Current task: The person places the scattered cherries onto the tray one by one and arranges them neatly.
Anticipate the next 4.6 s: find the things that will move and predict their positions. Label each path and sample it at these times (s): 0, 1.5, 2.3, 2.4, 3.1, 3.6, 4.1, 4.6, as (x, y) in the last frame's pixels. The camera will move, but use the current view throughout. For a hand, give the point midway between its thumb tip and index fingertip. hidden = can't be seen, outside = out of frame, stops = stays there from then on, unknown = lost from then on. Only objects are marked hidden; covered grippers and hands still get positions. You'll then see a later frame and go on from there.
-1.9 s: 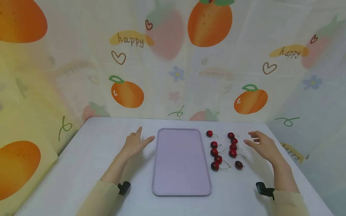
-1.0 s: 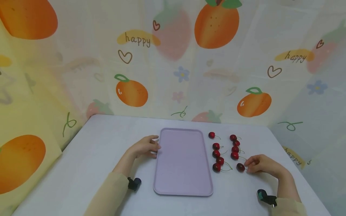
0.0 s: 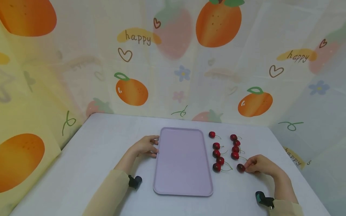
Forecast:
red cherry with stem: (241, 168) (241, 158) (212, 143) (207, 142) (182, 133) (170, 134) stops
right hand: (241, 168) (240, 163) (213, 145) (209, 144) (184, 135) (173, 132) stops

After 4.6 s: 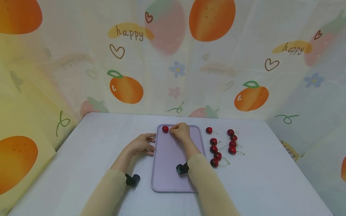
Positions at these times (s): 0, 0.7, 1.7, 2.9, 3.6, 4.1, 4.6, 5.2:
right hand: (167, 130) (174, 125) (187, 117) (233, 135) (237, 148) (236, 151) stops

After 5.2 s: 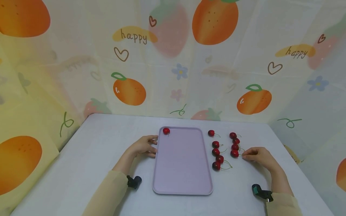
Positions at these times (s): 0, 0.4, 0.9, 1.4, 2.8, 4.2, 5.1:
red cherry with stem: (234, 154) (234, 154) (234, 152) (228, 147) (192, 131) (166, 138) (164, 140)
right hand: (239, 156) (239, 156) (238, 154) (232, 148) (198, 132) (172, 138) (169, 140)

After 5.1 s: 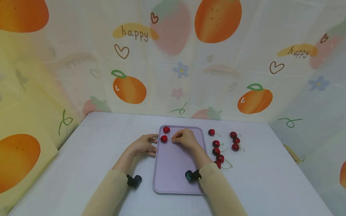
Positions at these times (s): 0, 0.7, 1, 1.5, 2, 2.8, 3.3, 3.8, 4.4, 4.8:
right hand: (169, 139) (169, 139) (170, 138) (177, 132) (194, 126) (227, 129) (236, 137) (239, 142) (237, 146) (237, 147)

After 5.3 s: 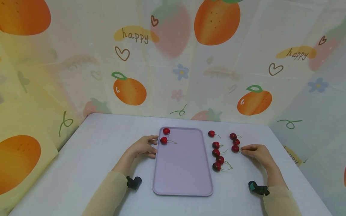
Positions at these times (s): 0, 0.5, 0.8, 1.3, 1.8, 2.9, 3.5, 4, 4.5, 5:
red cherry with stem: (235, 149) (235, 149) (235, 148) (235, 148) (233, 144) (211, 132) (195, 131) (183, 133) (172, 140) (166, 144)
right hand: (237, 150) (237, 150) (237, 150) (237, 149) (235, 145) (215, 132) (199, 131) (187, 134) (175, 139) (170, 143)

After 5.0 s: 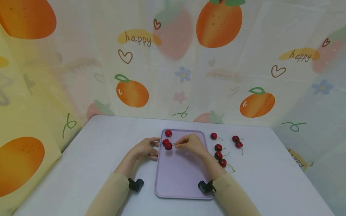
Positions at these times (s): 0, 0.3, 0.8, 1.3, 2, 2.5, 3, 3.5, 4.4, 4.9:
red cherry with stem: (168, 146) (166, 149) (165, 152) stops
right hand: (172, 145) (170, 148) (169, 151) (169, 152) (169, 152) (171, 151) (174, 147) (184, 138) (213, 132) (229, 132)

